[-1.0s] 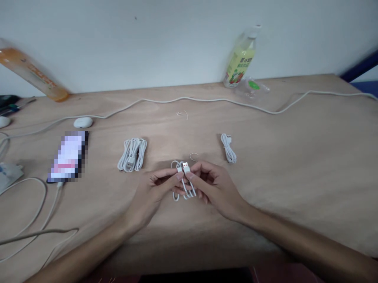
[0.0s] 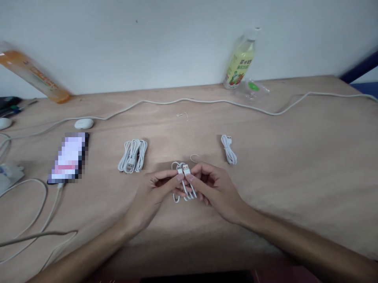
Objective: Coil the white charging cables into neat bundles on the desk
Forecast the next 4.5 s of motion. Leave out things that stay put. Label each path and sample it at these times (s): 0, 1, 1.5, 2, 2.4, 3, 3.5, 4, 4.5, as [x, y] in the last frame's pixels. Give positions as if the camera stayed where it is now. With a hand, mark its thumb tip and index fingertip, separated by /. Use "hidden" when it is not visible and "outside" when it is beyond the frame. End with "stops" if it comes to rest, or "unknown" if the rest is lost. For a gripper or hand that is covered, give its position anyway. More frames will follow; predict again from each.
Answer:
left hand: [188, 176]/[192, 177] [190, 178]/[192, 176] [189, 178]/[193, 175] [187, 179]/[183, 171] [177, 169]/[186, 167] [184, 175]/[189, 173] [184, 176]/[190, 174] [186, 177]/[194, 177] [186, 178]/[194, 175]
right hand: [184, 175]/[190, 185] [184, 175]/[190, 185] [184, 175]/[189, 184] [184, 177]/[189, 182] [192, 166]/[179, 181] [185, 177]/[196, 180] [186, 176]/[190, 180] [183, 177]/[192, 182] [183, 175]/[193, 181]

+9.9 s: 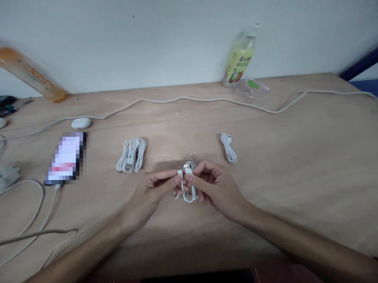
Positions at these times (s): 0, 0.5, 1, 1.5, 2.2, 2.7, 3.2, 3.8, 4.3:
white USB charging cable: [187, 182] [182, 184] [181, 185] [183, 187] [185, 190] [187, 189] [190, 192] [192, 189] [190, 193]
left hand: [185, 176]/[195, 177] [179, 172]/[177, 181] [156, 162]/[159, 194] [183, 179]/[167, 195] [178, 181]/[175, 193] [179, 181]/[168, 194] [188, 193]/[187, 185] [199, 207]/[194, 198] [195, 200]/[181, 215]
right hand: [180, 177]/[193, 180] [185, 175]/[187, 181] [192, 173]/[192, 175] [190, 179]/[192, 172] [193, 171]/[198, 177] [187, 175]/[188, 175] [187, 175]/[195, 192] [194, 165]/[185, 182] [188, 173]/[180, 190]

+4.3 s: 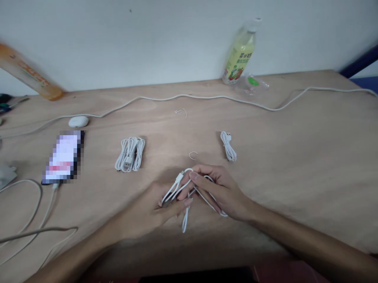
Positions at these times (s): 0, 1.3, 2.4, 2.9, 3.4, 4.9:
white USB charging cable: [189, 193] [186, 181] [189, 185] [189, 186] [187, 182] [179, 175]
left hand: [195, 199]/[181, 215] [180, 171]/[194, 168] [185, 183]/[201, 174] [187, 186]/[200, 178] [189, 182]/[198, 176] [182, 173]/[187, 167]
right hand: [187, 172]/[179, 189] [200, 161]/[195, 158] [189, 170]/[196, 183] [191, 171]/[187, 164] [189, 166]/[191, 165] unknown

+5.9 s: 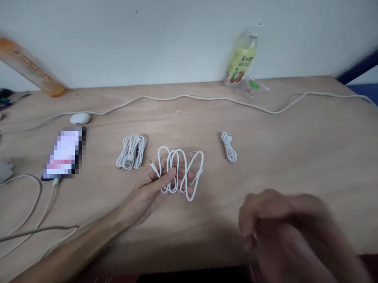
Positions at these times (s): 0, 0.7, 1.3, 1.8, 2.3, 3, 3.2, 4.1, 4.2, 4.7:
white USB charging cable: [178, 172] [173, 167] [179, 166] [182, 170] [180, 169] [183, 173] [184, 171] [183, 173] [184, 174] [185, 168]
left hand: [182, 169]/[187, 159] [179, 164]/[185, 153] [177, 161]/[184, 151] [190, 183]/[196, 162] [192, 180]/[191, 154] [191, 182]/[193, 156] [190, 177]/[194, 157] [173, 162]/[186, 161] [173, 163]/[188, 165] [165, 154]/[180, 161]

